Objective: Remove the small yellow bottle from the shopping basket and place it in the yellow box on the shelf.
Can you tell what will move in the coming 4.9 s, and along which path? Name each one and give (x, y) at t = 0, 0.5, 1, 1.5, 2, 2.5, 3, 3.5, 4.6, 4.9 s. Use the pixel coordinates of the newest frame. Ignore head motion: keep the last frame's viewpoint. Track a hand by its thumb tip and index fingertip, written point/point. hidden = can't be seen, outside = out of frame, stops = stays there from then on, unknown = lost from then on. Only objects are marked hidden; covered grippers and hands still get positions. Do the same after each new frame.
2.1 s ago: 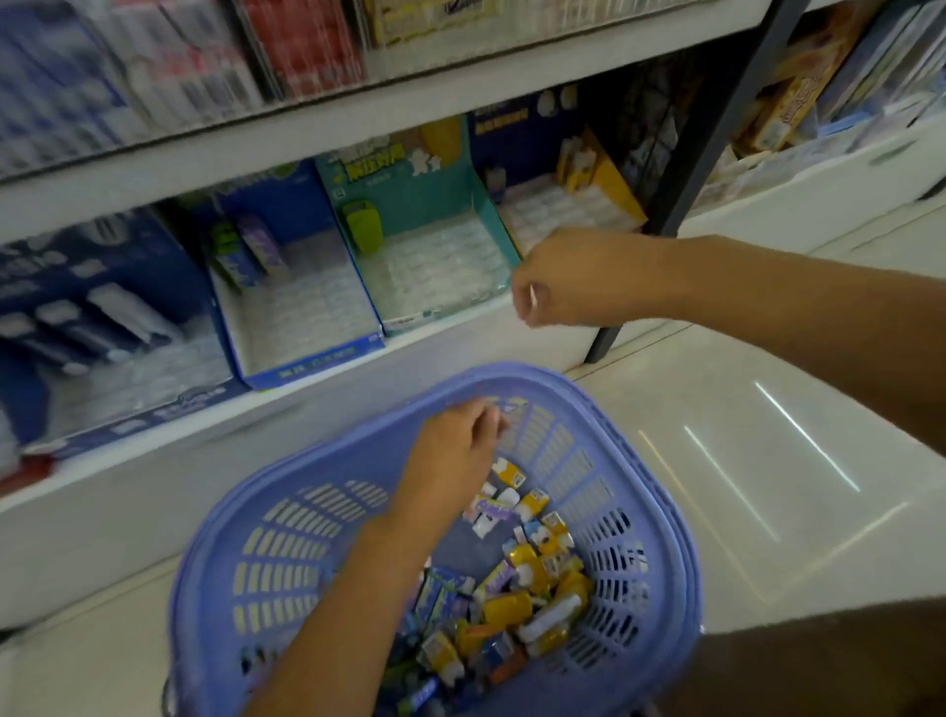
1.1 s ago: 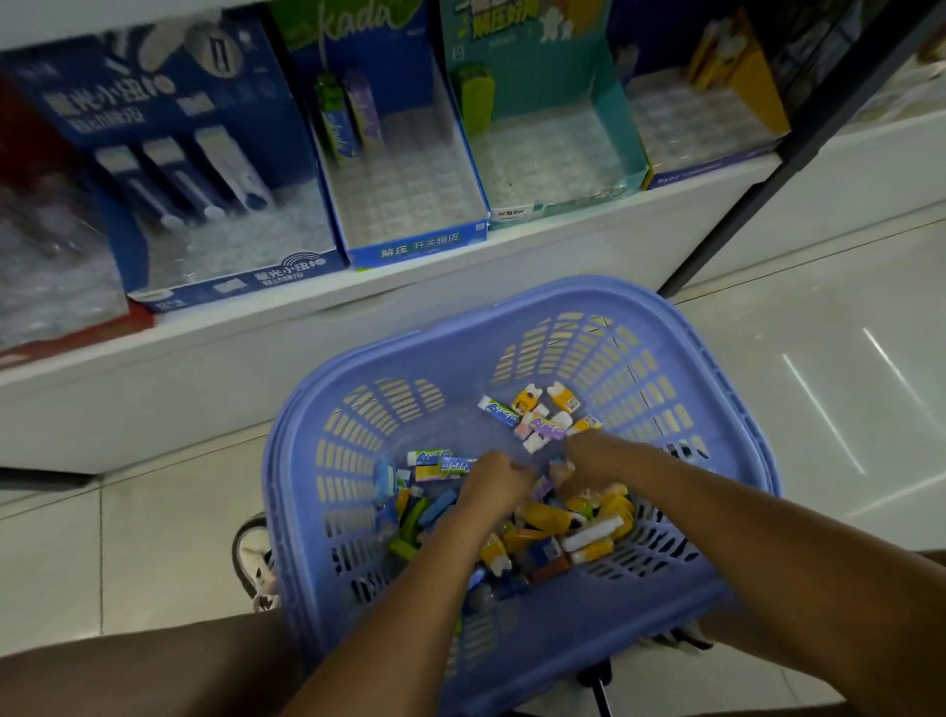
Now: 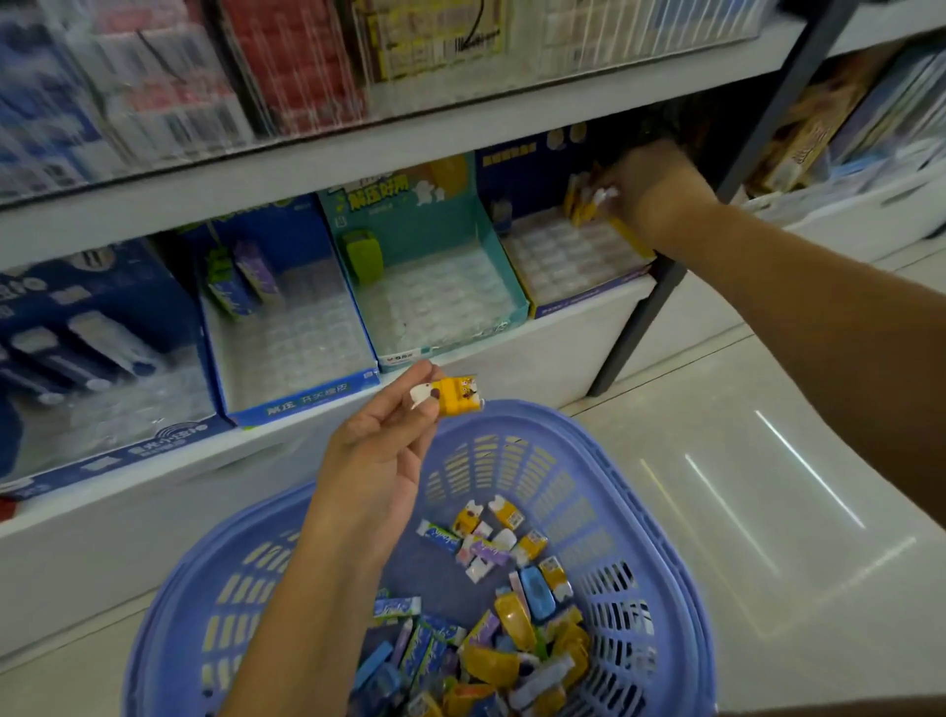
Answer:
yellow cartoon eraser: (449, 395) (457, 384) (495, 377) (620, 206) (606, 226) stops
yellow cartoon eraser: (556, 578) (556, 578) (556, 578) (556, 578) (556, 578) (556, 578) (556, 578) hidden (510, 581) (492, 538)
left hand: (426, 405)/(427, 364) (432, 391)/(447, 366) (477, 377)/(480, 348) (577, 306)/(571, 266) (568, 340)/(566, 271) (580, 343)/(574, 290) (447, 666)/(444, 619) (442, 661)/(434, 655) (506, 598)/(510, 587) (491, 558)/(487, 569)

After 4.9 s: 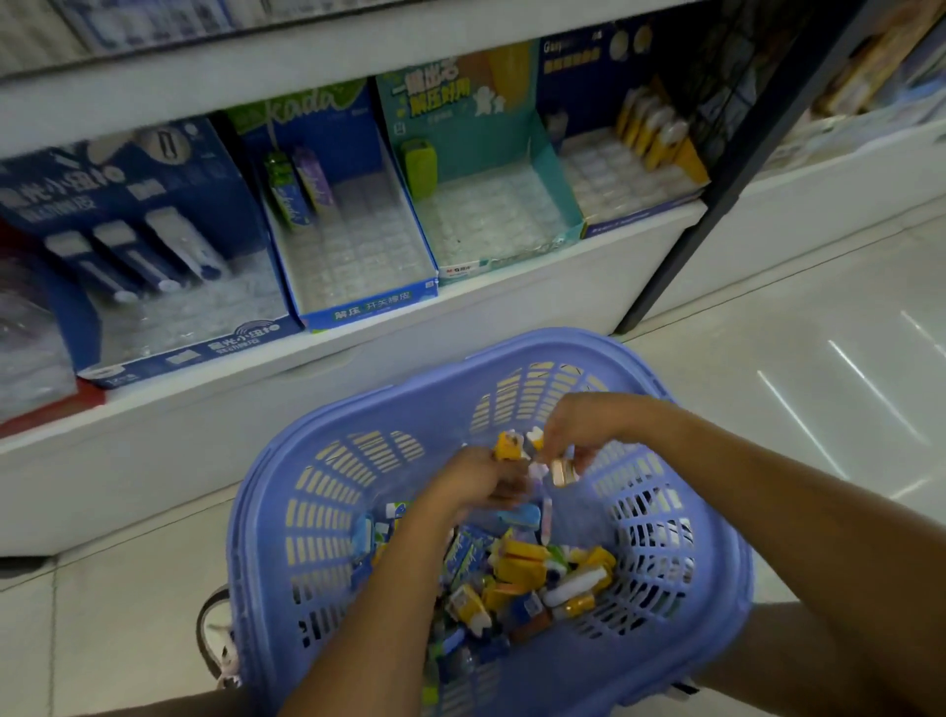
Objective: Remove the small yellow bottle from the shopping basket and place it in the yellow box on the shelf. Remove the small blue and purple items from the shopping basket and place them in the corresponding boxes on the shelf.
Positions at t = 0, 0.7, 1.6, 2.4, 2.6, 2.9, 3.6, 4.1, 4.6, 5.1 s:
yellow cartoon eraser: (563, 469) (564, 331) (673, 159) stops
yellow cartoon eraser: (529, 455) (487, 299) (532, 308) (609, 235) (659, 178) (702, 129) (683, 176) stops
purple and yellow Kada eraser: hidden hidden hidden hidden hidden hidden hidden hidden (510, 483) (490, 466)
left hand: (532, 468)/(529, 476) (514, 295)/(540, 296) (510, 286)/(574, 304) (642, 218)/(618, 272) (683, 165)/(663, 216) (663, 253)/(633, 191) (629, 269)/(622, 199) (579, 343)/(579, 337) (418, 526)/(417, 513) (453, 506)/(434, 516)
right hand: (534, 459)/(549, 463) (541, 330)/(520, 280) (695, 134)/(678, 131) (609, 263)/(594, 230) (645, 204)/(644, 189) (706, 125)/(702, 126) (702, 157)/(681, 157) (652, 192)/(670, 173) (523, 493)/(525, 466) (492, 468)/(502, 480)

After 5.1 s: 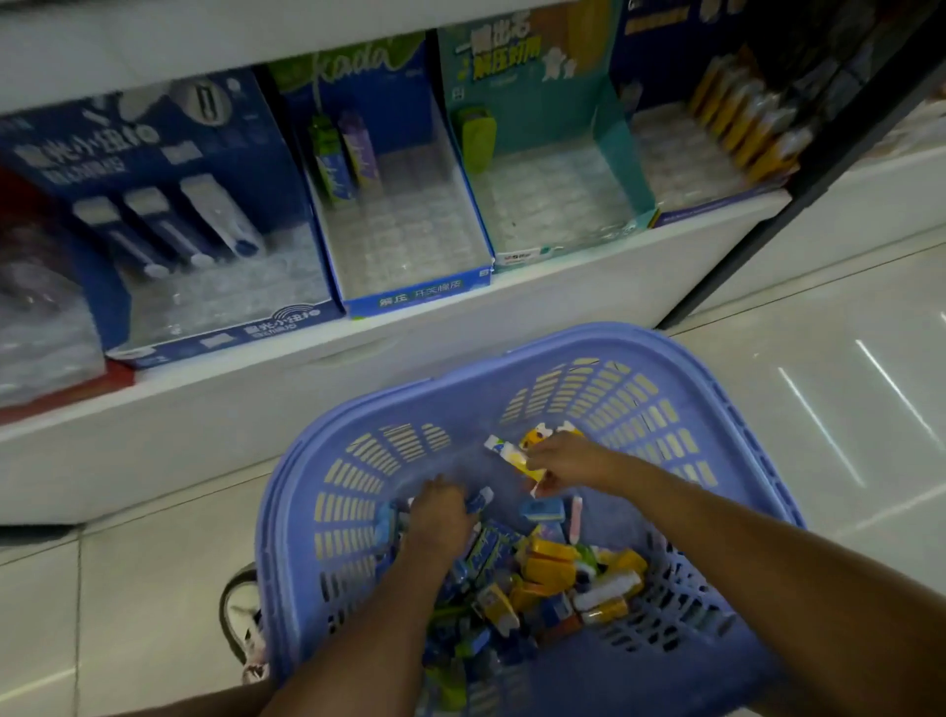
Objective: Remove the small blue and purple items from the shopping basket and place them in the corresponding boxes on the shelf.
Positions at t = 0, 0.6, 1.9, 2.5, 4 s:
purple and yellow Kada eraser: (525, 464) (536, 318) (368, 171) stops
blue and green Kada eraser: hidden (486, 397) (310, 282) (354, 280) hidden
left hand: (480, 499)/(460, 508) (495, 396)/(497, 408) (310, 292)/(322, 287) (352, 282)/(350, 270) (456, 315)/(428, 258)
right hand: (526, 465)/(536, 479) (551, 295)/(512, 311) (352, 142)/(371, 146) (368, 281)/(333, 248) (338, 169)/(351, 156)

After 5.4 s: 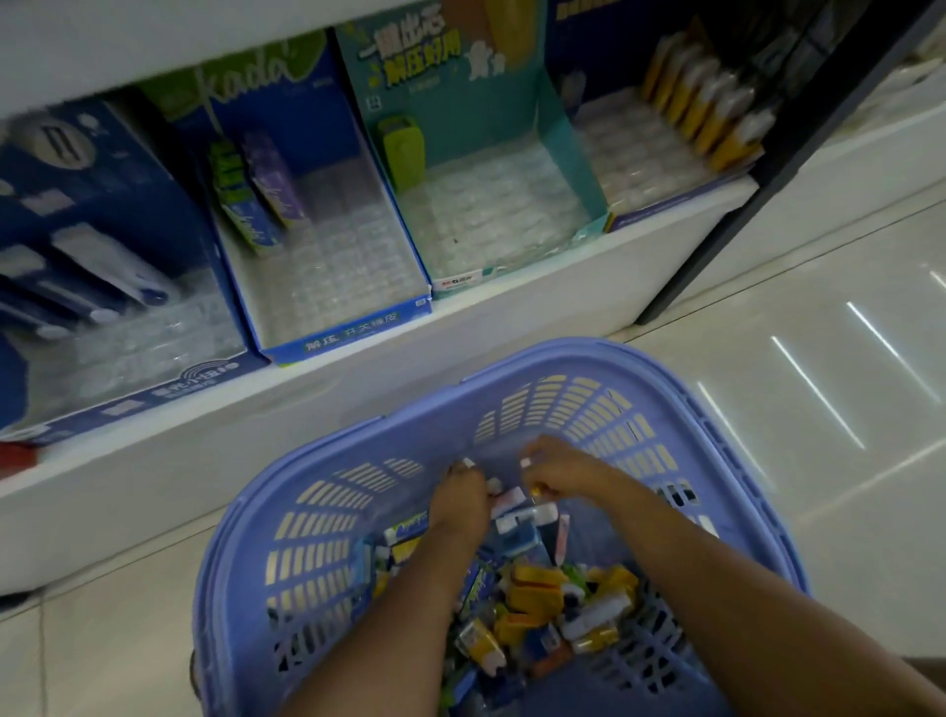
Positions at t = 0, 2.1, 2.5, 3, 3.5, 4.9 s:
yellow cartoon eraser: (535, 476) (658, 72) (641, 77) (626, 82) stops
yellow cartoon eraser: (476, 473) (569, 236) (624, 124) (651, 81) (649, 90) (639, 92)
light blue and pink eraser: (562, 538) (562, 538) (562, 538) (562, 538) (562, 538) (540, 484)
left hand: (481, 481)/(472, 470) (573, 267)/(567, 234) (595, 217)/(574, 169) (579, 272)/(566, 211) (590, 249)/(588, 225) (459, 580)/(437, 577)
right hand: (527, 482)/(528, 471) (608, 111)/(589, 100) (639, 113)/(621, 94) (658, 55)/(640, 47) (647, 71)/(630, 52) (542, 496)/(569, 484)

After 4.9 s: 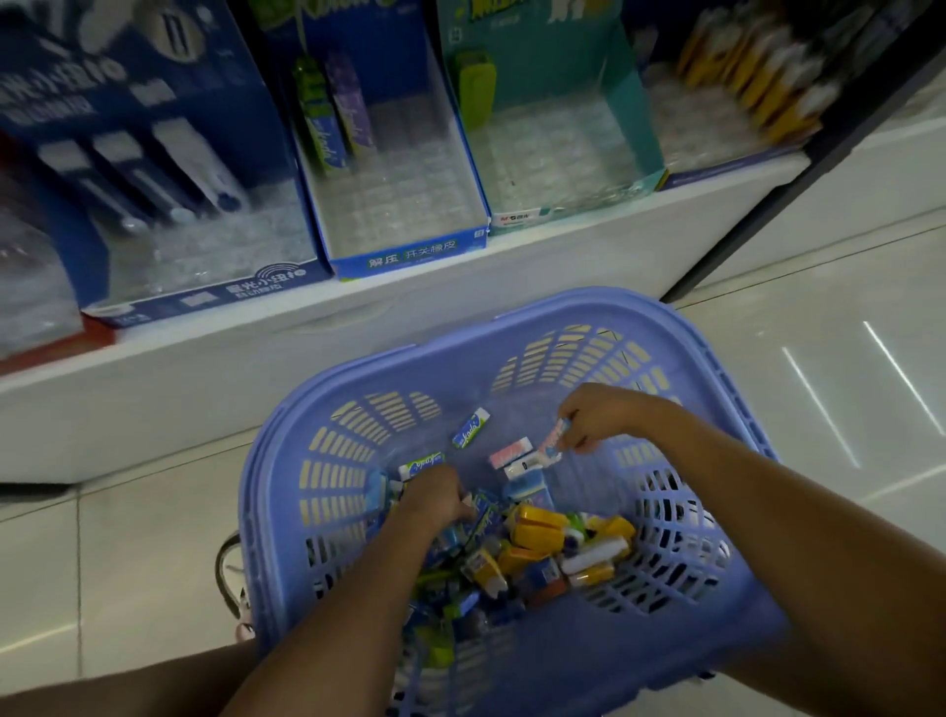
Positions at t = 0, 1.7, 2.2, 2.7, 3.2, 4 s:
light blue and pink eraser: (557, 435) (385, 68) (380, 69) (374, 71) (375, 78) (375, 78)
purple and yellow Kada eraser: hidden (325, 236) (306, 225) (331, 219) (403, 82) (360, 130)
left hand: (470, 516)/(452, 509) (320, 265)/(318, 240) (302, 254)/(300, 232) (319, 245)/(318, 222) (427, 242)/(392, 185) (432, 276)/(390, 207)
right hand: (558, 446)/(587, 435) (382, 23)/(384, 30) unknown

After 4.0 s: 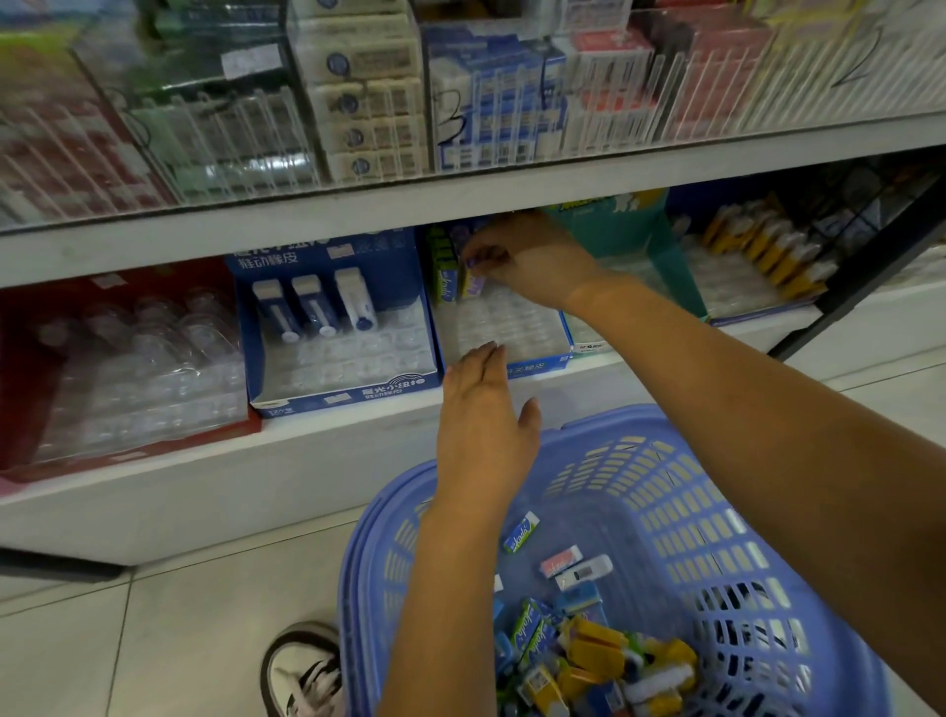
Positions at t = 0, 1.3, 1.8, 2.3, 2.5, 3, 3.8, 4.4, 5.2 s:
light blue and pink eraser: (560, 562) (560, 562) (560, 562) (594, 535) (612, 473) (554, 277) (488, 246) stops
purple and yellow Kada eraser: (488, 587) (488, 587) (488, 587) (526, 564) (536, 526) (470, 381) (457, 366) (458, 358) (510, 346)
left hand: (528, 389)/(495, 333) (493, 594)/(481, 583) (475, 590)/(474, 589) (535, 551)/(527, 574) (549, 493)/(542, 518) (454, 363)/(483, 385) (457, 362)/(481, 367) (455, 361)/(475, 355) (519, 351)/(513, 337)
right hand: (478, 262)/(463, 254) (575, 553)/(574, 527) (568, 577)/(559, 542) (570, 536)/(559, 541) (590, 445)/(550, 451) (551, 269)/(551, 259) (488, 231)/(484, 221) (487, 232)/(501, 233) (533, 350)/(527, 337)

